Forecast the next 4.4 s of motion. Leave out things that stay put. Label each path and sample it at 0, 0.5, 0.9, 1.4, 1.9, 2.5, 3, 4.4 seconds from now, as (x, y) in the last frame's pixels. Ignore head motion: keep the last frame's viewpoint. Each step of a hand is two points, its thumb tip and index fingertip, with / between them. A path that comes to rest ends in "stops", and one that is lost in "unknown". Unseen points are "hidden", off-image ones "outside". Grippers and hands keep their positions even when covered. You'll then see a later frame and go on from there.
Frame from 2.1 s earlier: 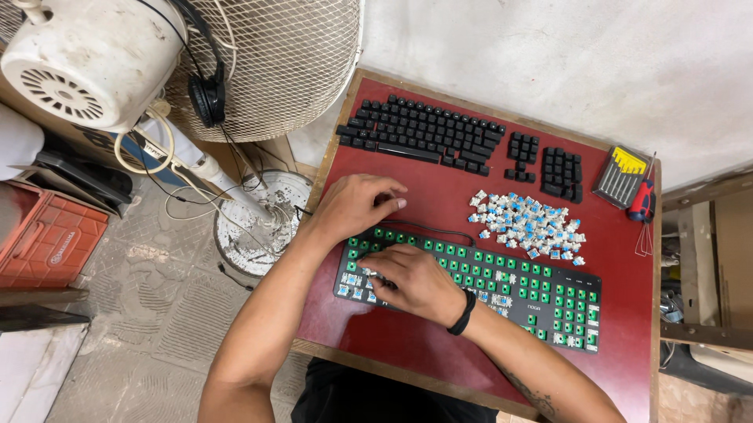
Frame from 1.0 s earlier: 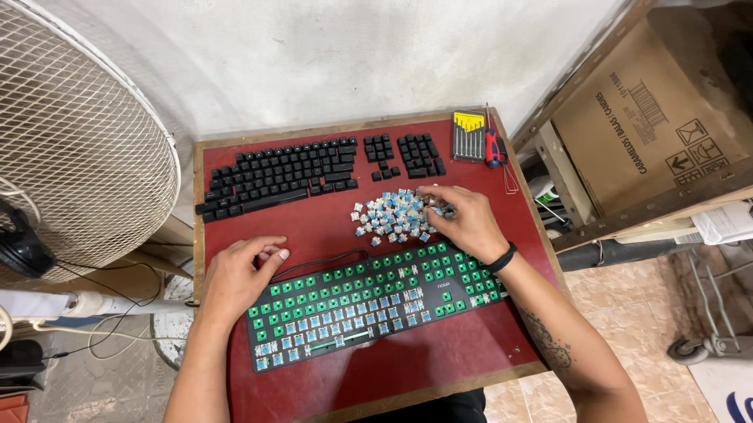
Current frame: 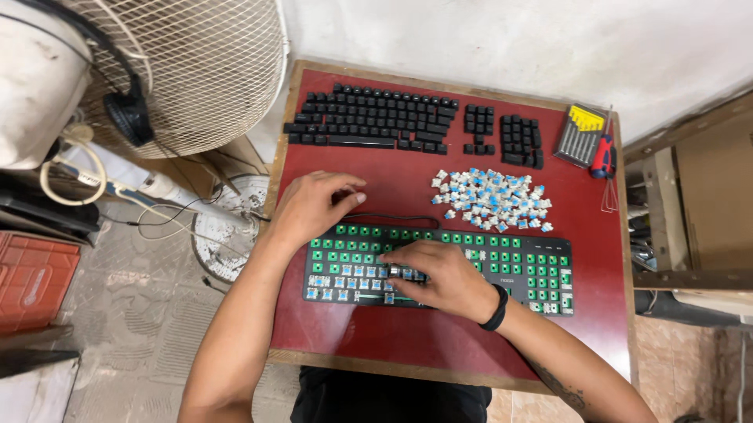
metal switch puller: (401, 273) (355, 275) (363, 271) (425, 232) (465, 207) (473, 219) (373, 272) (418, 247)
blue and white keyboard switch: (347, 269) (349, 271) (354, 265) (412, 231) (450, 201) hidden hidden hidden
blue and white keyboard switch: (359, 270) (359, 270) (359, 270) (359, 270) (359, 270) (359, 270) (359, 270) (406, 246)
right hand: (390, 280)/(381, 261) (346, 280)/(336, 264) (351, 276)/(342, 255) (414, 238)/(409, 215) (453, 212)/(452, 188) (453, 220)/(450, 195) (363, 280)/(355, 260) (406, 252)/(403, 232)

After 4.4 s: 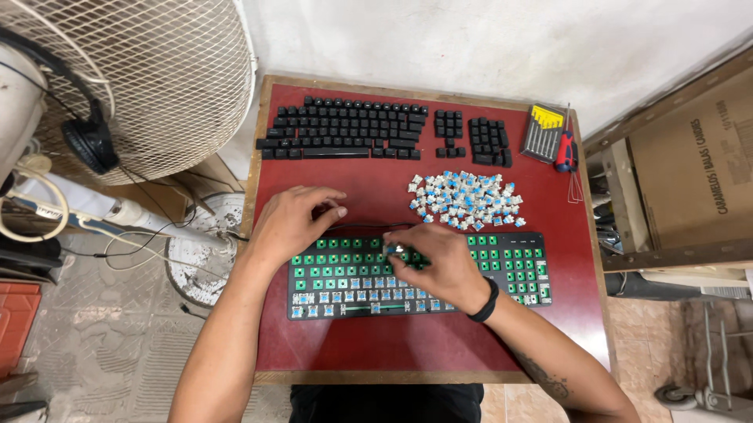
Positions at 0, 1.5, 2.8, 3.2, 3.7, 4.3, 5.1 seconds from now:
metal switch puller: (401, 250) (376, 281) (391, 262) (471, 209) (491, 199) (391, 278) (376, 290)
blue and white keyboard switch: (355, 283) (355, 283) (382, 262) (459, 205) hidden hidden hidden
right hand: (390, 257)/(385, 237) (364, 289)/(356, 271) (384, 267)/(375, 248) (459, 215)/(460, 192) (474, 205)/(476, 178) (383, 285)/(375, 266) (368, 291)/(358, 277)

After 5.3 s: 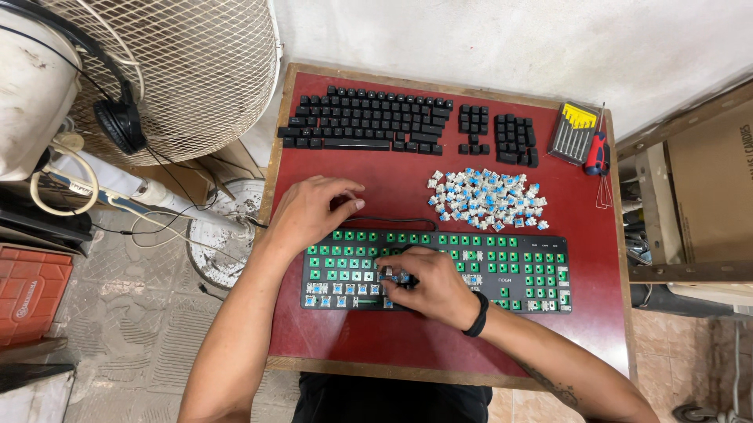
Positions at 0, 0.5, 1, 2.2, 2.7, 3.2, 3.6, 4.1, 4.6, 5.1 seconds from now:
metal switch puller: (395, 275) (424, 254) (510, 208) (574, 224) (564, 236) (499, 229) (495, 229) (509, 234) (498, 219) (460, 224)
blue and white keyboard switch: (386, 273) (410, 258) (495, 202) hidden hidden hidden hidden hidden hidden hidden
right hand: (386, 282)/(378, 261) (416, 261)/(412, 238) (495, 215)/(501, 192) (572, 230)/(582, 207) (551, 247)/(567, 221) (497, 236)/(489, 222) (495, 234)/(488, 219) (507, 244)/(498, 221) (493, 228)/(485, 206) (462, 232)/(450, 211)

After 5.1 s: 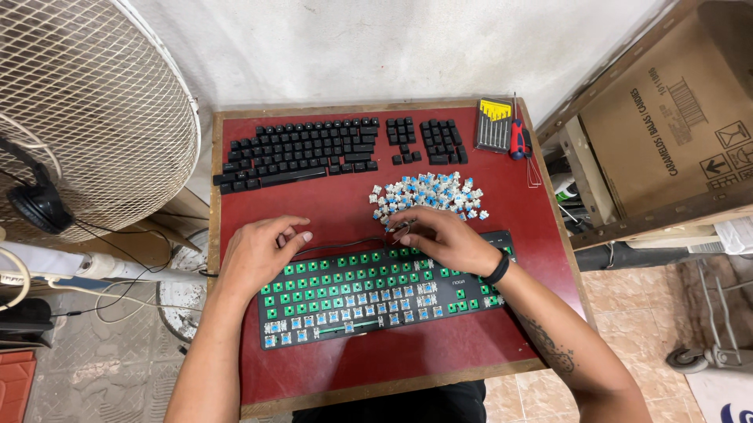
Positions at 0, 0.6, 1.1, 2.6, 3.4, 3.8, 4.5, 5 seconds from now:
metal switch puller: (401, 230) (418, 250) (360, 298) (455, 194) (463, 208) (450, 223) (428, 240) (368, 297)
blue and white keyboard switch: (349, 301) (349, 301) (350, 297) (446, 190) hidden hidden hidden hidden
right hand: (404, 238)/(389, 220) (412, 261)/(399, 239) (351, 307)/(342, 290) (447, 204)/(448, 183) (456, 214)/(452, 191) (447, 235)/(442, 211) (421, 249)/(410, 224) (363, 304)/(353, 288)

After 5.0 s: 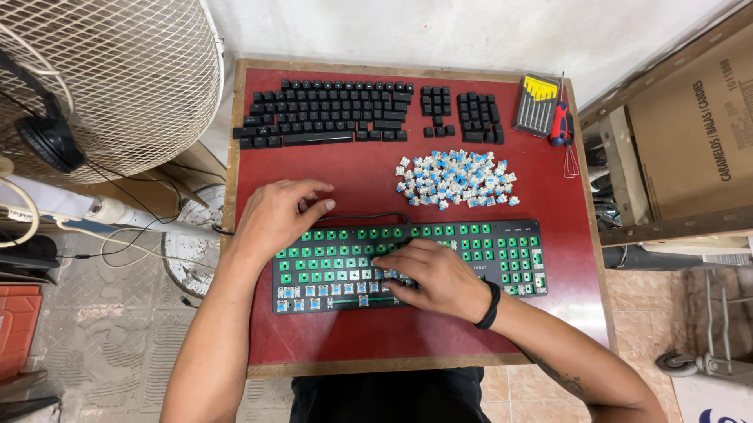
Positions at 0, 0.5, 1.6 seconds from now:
metal switch puller: (392, 275) (387, 282) (472, 176)
blue and white keyboard switch: (379, 274) (377, 275) (458, 170)
right hand: (385, 282)/(377, 264) (379, 288)/(371, 272) (460, 184)/(463, 158)

